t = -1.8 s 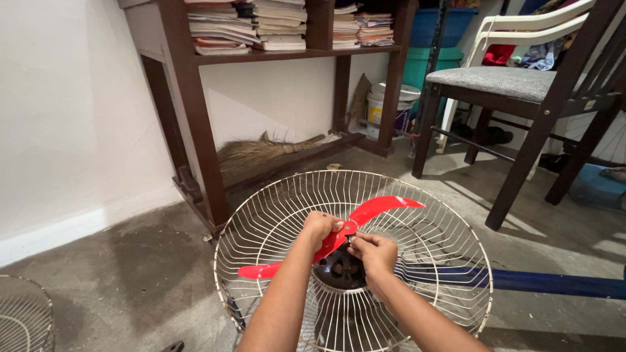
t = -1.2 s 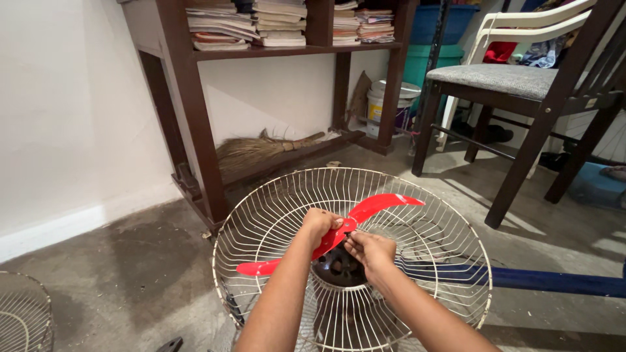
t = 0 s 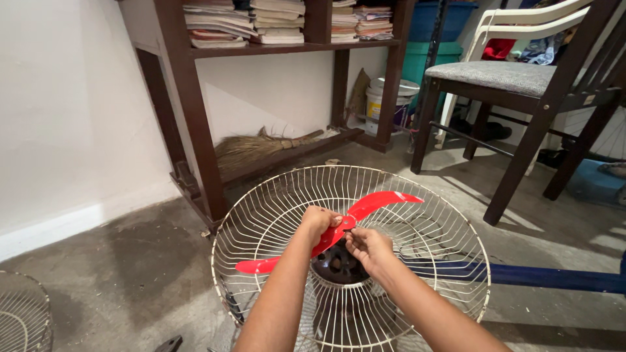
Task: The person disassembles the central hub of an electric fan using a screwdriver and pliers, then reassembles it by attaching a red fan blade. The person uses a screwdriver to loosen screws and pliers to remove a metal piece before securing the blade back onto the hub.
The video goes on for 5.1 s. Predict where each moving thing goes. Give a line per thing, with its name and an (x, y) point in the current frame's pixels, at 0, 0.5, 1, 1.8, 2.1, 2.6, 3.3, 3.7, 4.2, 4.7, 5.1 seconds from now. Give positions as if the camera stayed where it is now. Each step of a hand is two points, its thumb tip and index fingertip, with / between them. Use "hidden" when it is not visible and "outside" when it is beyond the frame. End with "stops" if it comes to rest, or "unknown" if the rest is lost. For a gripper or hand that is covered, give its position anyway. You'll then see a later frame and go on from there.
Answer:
purple-handled screwdriver: hidden hidden hidden hidden hidden hidden outside outside (223, 347) (307, 211) (389, 239)
left hand: (336, 222)/(342, 216) (337, 222)/(342, 216) (337, 222)/(342, 216) (339, 221)/(343, 216) (338, 222)/(343, 216) (338, 222)/(343, 216) (253, 189)/(251, 190) (125, 317)/(129, 299) (129, 328)/(139, 301) (273, 212)/(272, 206) (348, 217)/(343, 217)
right hand: (355, 231)/(355, 231) (350, 232)/(350, 234) (350, 236)/(355, 230) (351, 234)/(354, 234) (351, 232)/(355, 232) (350, 234)/(357, 231) (290, 178)/(300, 172) (131, 342)/(139, 329) (230, 351)/(232, 341) (305, 214)/(318, 208) (391, 245)/(393, 238)

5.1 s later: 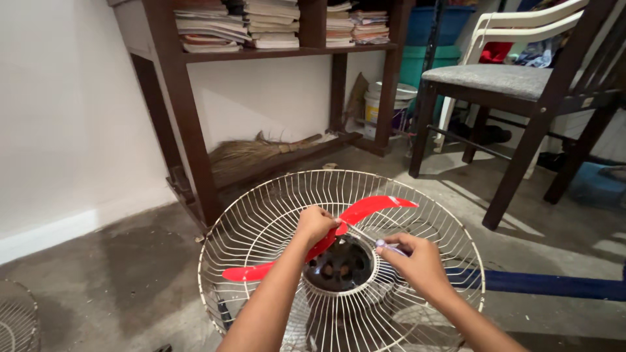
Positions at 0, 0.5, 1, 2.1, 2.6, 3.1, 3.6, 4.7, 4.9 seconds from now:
purple-handled screwdriver: (379, 243) (375, 254) (373, 256) (371, 254) (374, 257) (372, 259) (369, 266) (374, 259) (374, 258)
right hand: (381, 250)/(385, 242) (381, 265)/(378, 251) (379, 266)/(377, 252) (375, 266)/(374, 252) (373, 259)/(373, 260) (376, 267)/(387, 270) (370, 271)/(372, 262) (374, 266)/(378, 272) (373, 268)/(377, 266)

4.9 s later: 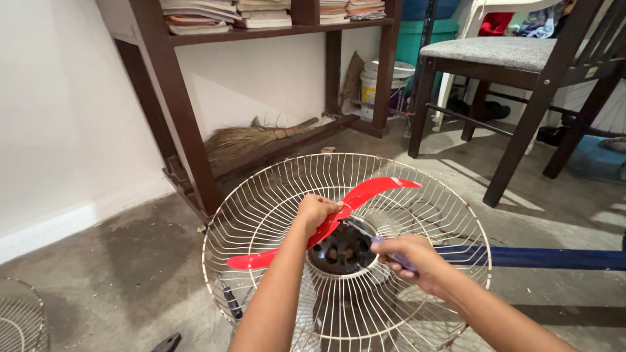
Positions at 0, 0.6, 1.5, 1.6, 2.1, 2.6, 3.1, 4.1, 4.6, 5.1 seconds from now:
right hand: (378, 252)/(383, 250) (377, 245)/(381, 250) (380, 249)/(383, 245) (381, 242)/(380, 246) (378, 250)/(377, 246) (378, 246)/(377, 249) (379, 253)/(383, 237) (373, 249)/(378, 236) (371, 251)/(378, 246) (373, 246)/(375, 239)

